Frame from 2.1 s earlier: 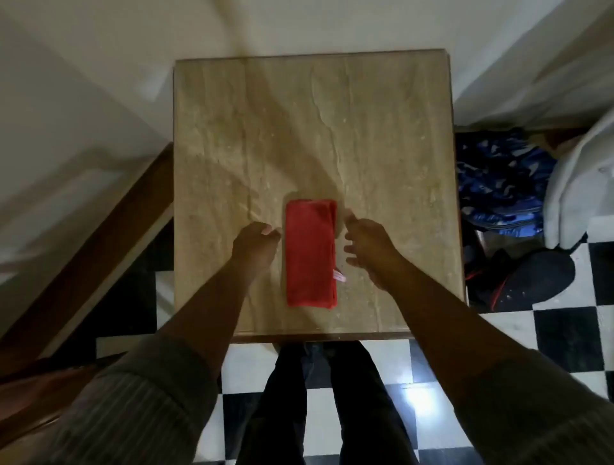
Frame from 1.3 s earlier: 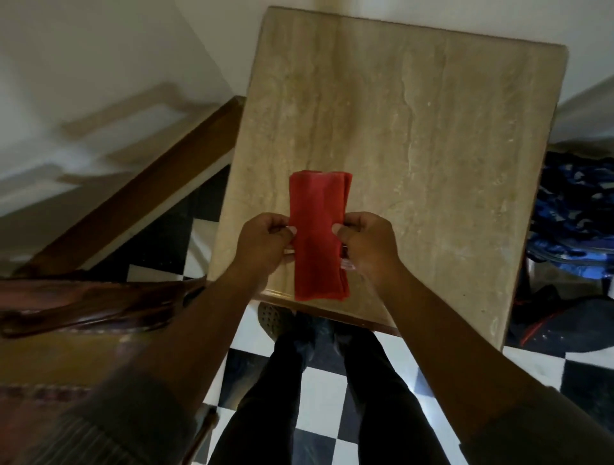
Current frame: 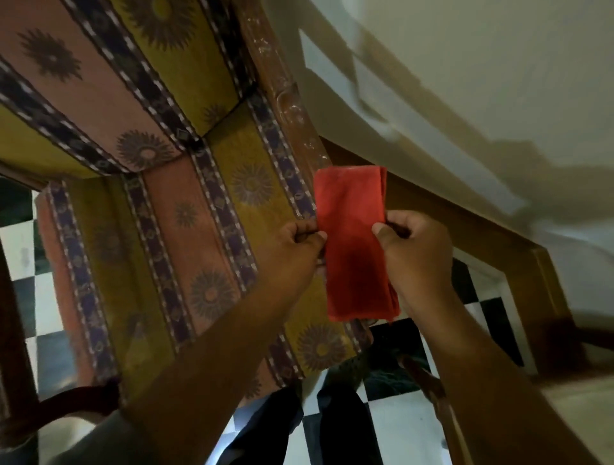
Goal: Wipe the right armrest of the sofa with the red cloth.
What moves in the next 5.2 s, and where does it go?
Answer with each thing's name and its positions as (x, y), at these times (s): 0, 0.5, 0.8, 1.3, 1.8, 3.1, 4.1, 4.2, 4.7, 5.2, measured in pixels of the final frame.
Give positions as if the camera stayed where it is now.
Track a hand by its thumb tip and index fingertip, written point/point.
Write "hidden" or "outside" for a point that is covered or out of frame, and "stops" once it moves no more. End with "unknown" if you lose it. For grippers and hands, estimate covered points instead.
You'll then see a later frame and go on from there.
folded red cloth: (355, 242) (346, 233) (336, 228) (328, 217) (314, 177) (340, 232) (324, 205) (314, 188) (307, 169) (278, 102)
left hand: (319, 233)/(324, 229) (287, 225)/(299, 239) (282, 242)/(270, 210) (279, 243)/(254, 202) (281, 243)/(255, 204) (279, 244)/(256, 206) (280, 245)/(257, 206) (280, 246)/(257, 207) (266, 227)/(253, 183) (256, 210)/(246, 165)
right hand: (380, 219)/(383, 206) (313, 234)/(336, 197) (322, 233)/(317, 192) (318, 216)/(332, 171) (295, 166)/(297, 123) (327, 236)/(325, 195) (308, 215)/(302, 172) (294, 198)/(290, 154) (291, 168)/(290, 123) (260, 93)/(274, 50)

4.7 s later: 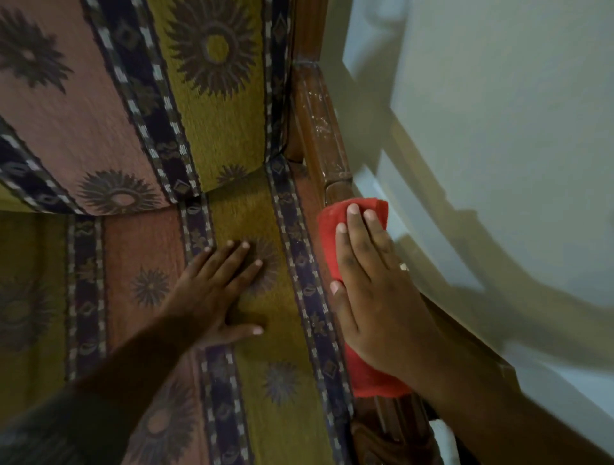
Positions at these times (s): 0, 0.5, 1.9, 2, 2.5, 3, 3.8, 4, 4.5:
folded red cloth: (365, 295) (337, 198) (321, 141) (318, 137) (320, 137) (322, 130) (326, 160) (338, 192) (341, 203)
left hand: (262, 329)/(254, 262) (252, 300)/(248, 236) (251, 300)/(247, 237) (251, 299)/(246, 237) (252, 300)/(246, 237) (251, 298)/(246, 238) (249, 298)/(244, 235) (249, 297)/(244, 235) (251, 294)/(243, 229)
right hand: (335, 281)/(344, 225) (311, 177)/(338, 135) (295, 120)/(316, 72) (285, 120)/(296, 71) (294, 120)/(314, 67) (281, 114)/(302, 56) (293, 159)/(312, 98) (312, 184)/(320, 128) (312, 187)/(325, 133)

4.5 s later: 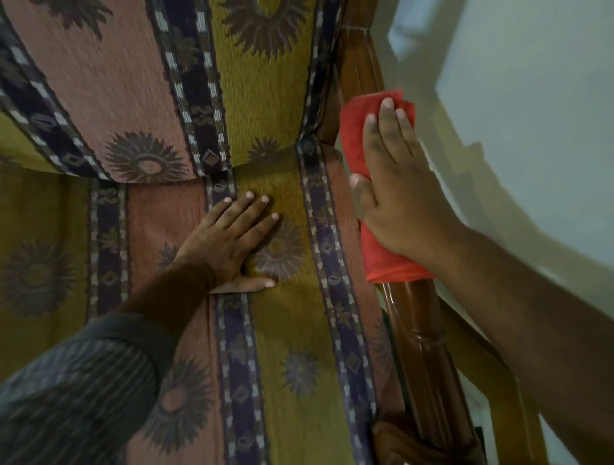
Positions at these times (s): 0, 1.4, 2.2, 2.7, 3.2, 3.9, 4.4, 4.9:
folded red cloth: (386, 188) (398, 249) (391, 234) (404, 260) (385, 183) (370, 111) (387, 205) (406, 281)
left hand: (275, 281)/(270, 212) (286, 296)/(266, 230) (298, 309)/(269, 240) (296, 319)/(270, 245) (295, 318)/(268, 249) (292, 319)/(268, 250) (293, 319)/(268, 247) (295, 317)/(269, 240)
right hand: (356, 168)/(375, 110) (371, 240)/(389, 177) (363, 221)/(383, 157) (376, 236)/(393, 176) (359, 145)/(379, 97) (337, 75)/(360, 17) (350, 205)/(366, 129) (373, 267)/(388, 203)

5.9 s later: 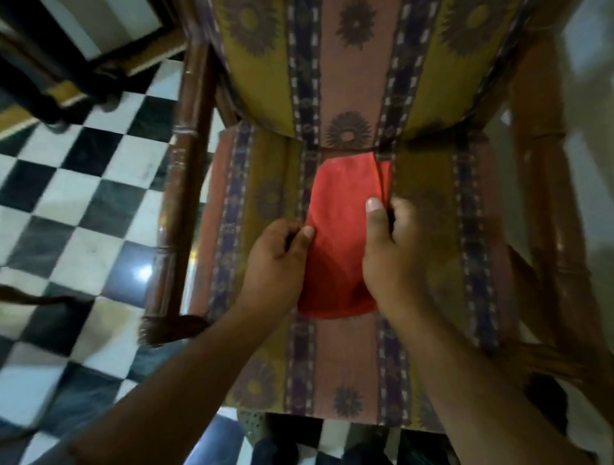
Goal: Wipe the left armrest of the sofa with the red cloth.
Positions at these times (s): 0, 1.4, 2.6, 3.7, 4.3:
folded red cloth: (343, 236) (166, 266) (176, 225) (193, 143) (195, 138)
left hand: (308, 226)/(313, 239) (195, 278)/(181, 231) (202, 206)/(190, 165) (221, 145)/(198, 91) (225, 133)/(201, 78)
right hand: (373, 197)/(368, 204) (256, 284)/(260, 245) (256, 283)/(259, 241) (254, 282)/(258, 240) (240, 222)/(250, 181)

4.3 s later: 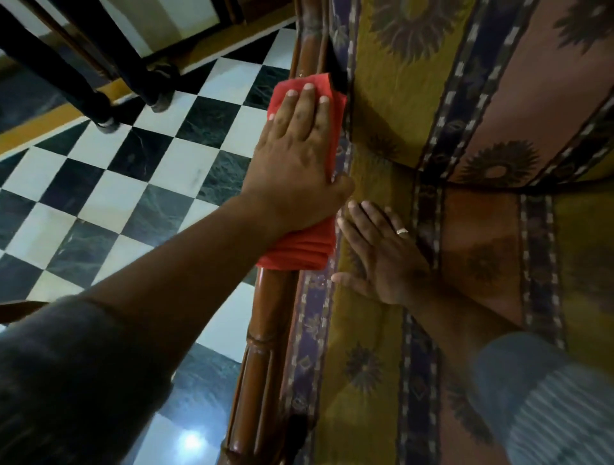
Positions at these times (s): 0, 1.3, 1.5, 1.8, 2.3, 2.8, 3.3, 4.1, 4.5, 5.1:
folded red cloth: (302, 173) (313, 116) (316, 110) (317, 103) (307, 151) (309, 117) (309, 116) (302, 138) (305, 120) (310, 110)
left hand: (347, 170)/(320, 91) (355, 98)/(315, 46) (362, 99)/(317, 30) (364, 82)/(307, 12) (363, 154)/(308, 68) (381, 111)/(311, 33) (372, 119)/(324, 28) (339, 128)/(322, 57) (344, 112)/(322, 37) (361, 116)/(330, 23)

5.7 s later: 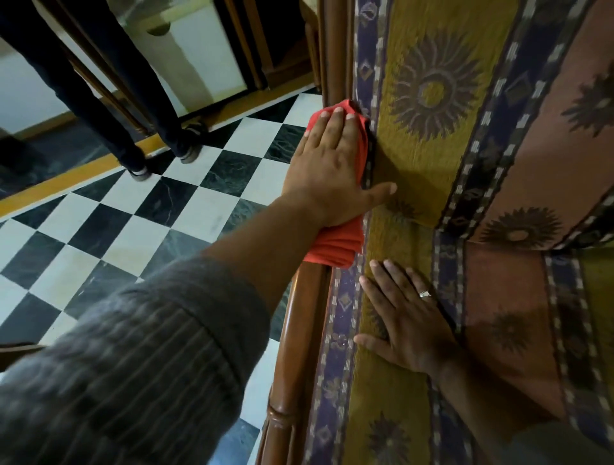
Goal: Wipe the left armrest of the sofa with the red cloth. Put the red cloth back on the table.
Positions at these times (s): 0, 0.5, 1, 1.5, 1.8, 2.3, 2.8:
folded red cloth: (335, 184) (311, 345) (299, 402) (292, 414) outside hidden hidden
left hand: (394, 184)/(347, 109) (384, 386)/(345, 268) (378, 433)/(333, 321) (249, 403)/(264, 426) (346, 458)/(355, 450) unknown
right hand: (355, 337)/(366, 280) (355, 336)/(367, 284) (365, 388)/(382, 333) (321, 391)/(313, 403) outside unknown

